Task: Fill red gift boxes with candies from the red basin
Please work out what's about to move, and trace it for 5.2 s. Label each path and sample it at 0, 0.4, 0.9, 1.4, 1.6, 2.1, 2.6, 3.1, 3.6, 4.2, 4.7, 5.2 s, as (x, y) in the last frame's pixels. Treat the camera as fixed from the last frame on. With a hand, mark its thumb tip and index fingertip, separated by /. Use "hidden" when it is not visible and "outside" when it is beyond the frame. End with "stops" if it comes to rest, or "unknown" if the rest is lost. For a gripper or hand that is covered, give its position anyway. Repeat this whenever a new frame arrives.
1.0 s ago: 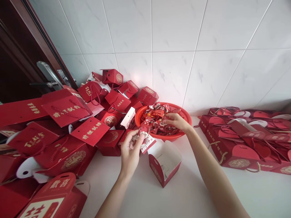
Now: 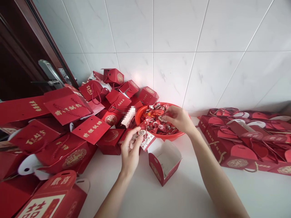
red wrapped candy: hidden hidden hidden hidden hidden (152, 123) (141, 125) (139, 125) (141, 125) (140, 125) (142, 125) hidden
small red wrapped candy: hidden hidden hidden hidden hidden hidden hidden hidden hidden (161, 111) (164, 155) (164, 155)
left hand: (142, 134)/(140, 128) (141, 134)/(139, 129) (143, 135)/(141, 130) (141, 134)/(140, 128) (142, 135)/(141, 128) (140, 134)/(141, 128) (142, 133)/(140, 128) (140, 132)/(138, 128) (141, 133)/(138, 128) (141, 134)/(138, 128) (143, 134)/(140, 129) (155, 145)/(148, 133)

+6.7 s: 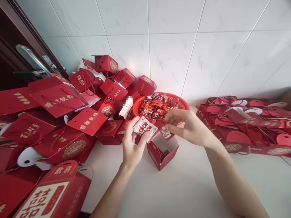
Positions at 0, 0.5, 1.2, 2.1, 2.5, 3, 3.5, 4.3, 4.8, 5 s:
white and red candy packet bunch: (145, 128) (149, 128) (156, 134) hidden hidden (157, 138) hidden hidden hidden hidden
left hand: (148, 131)/(138, 117) (153, 134)/(137, 115) (150, 144)/(155, 125) (146, 155)/(155, 131) (148, 156)/(155, 134) (153, 155)/(156, 136) (158, 152)/(158, 133) stops
right hand: (166, 126)/(167, 126) (157, 127)/(157, 127) (162, 130)/(165, 132) unknown

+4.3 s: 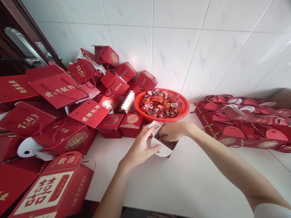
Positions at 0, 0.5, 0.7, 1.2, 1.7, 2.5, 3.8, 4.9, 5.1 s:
small red gift box with folding flaps: (164, 141) (164, 142) (164, 142) (173, 150) (178, 157) (180, 157) (181, 158) (182, 153) (180, 152)
white and red candy packet bunch: hidden hidden hidden (173, 150) (176, 152) (180, 155) (184, 160) hidden hidden
left hand: (159, 145)/(160, 126) (159, 145)/(159, 126) (159, 147)/(159, 126) (164, 154)/(165, 130) (168, 157)/(174, 132) (169, 158)/(176, 133) (172, 158)/(175, 133) (176, 159)/(182, 142) (179, 162)/(180, 149)

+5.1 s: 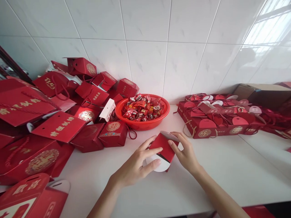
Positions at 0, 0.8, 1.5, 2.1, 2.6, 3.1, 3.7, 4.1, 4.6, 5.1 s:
small red gift box with folding flaps: (162, 152) (160, 158) (159, 156) (162, 155) (199, 156) (264, 147) (251, 142) stops
red gift box with cord handle and gold emblem: (114, 133) (114, 133) (114, 133) (114, 133) (114, 133) (114, 133) (114, 133) (113, 135) (132, 141) (143, 139)
left hand: (160, 161)/(163, 149) (159, 156)/(159, 137) (160, 154)/(156, 140) (158, 150)/(156, 139) (150, 152)/(150, 143) (137, 151)/(137, 143) (123, 144)/(124, 137) (125, 130)/(115, 121) (130, 153)/(128, 123) (143, 151)/(135, 128)
right hand: (170, 140)/(167, 135) (169, 149)/(162, 144) (164, 160)/(159, 147) (159, 162)/(161, 146) (204, 154)/(203, 140) (262, 141)/(267, 137) (251, 122)/(266, 117) (189, 119)/(193, 106) (157, 135)/(156, 129) (145, 141)/(148, 125)

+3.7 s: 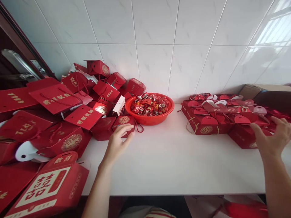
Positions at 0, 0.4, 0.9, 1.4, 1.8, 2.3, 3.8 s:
red gift box with cord handle and gold emblem: (124, 124) (124, 127) (141, 131) (150, 128) (151, 137) (151, 143) (153, 141)
left hand: (134, 132)/(133, 128) (134, 123)/(125, 115) (139, 140)/(138, 116) (151, 139)/(144, 119) (145, 130)/(146, 126) (140, 125)/(145, 125) (141, 146)/(147, 124)
right hand: (250, 119)/(266, 115) (190, 113)/(195, 102) (163, 126)/(161, 122) (152, 130)/(155, 118) (160, 130)/(152, 123) (162, 131)/(149, 128) (166, 148)/(162, 125)

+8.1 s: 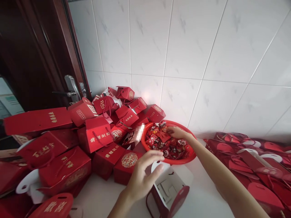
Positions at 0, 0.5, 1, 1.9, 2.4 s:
left hand: (162, 164)/(165, 161) (171, 132)/(172, 131) (175, 151)/(175, 141) (176, 141)/(174, 127) (170, 149)/(172, 149)

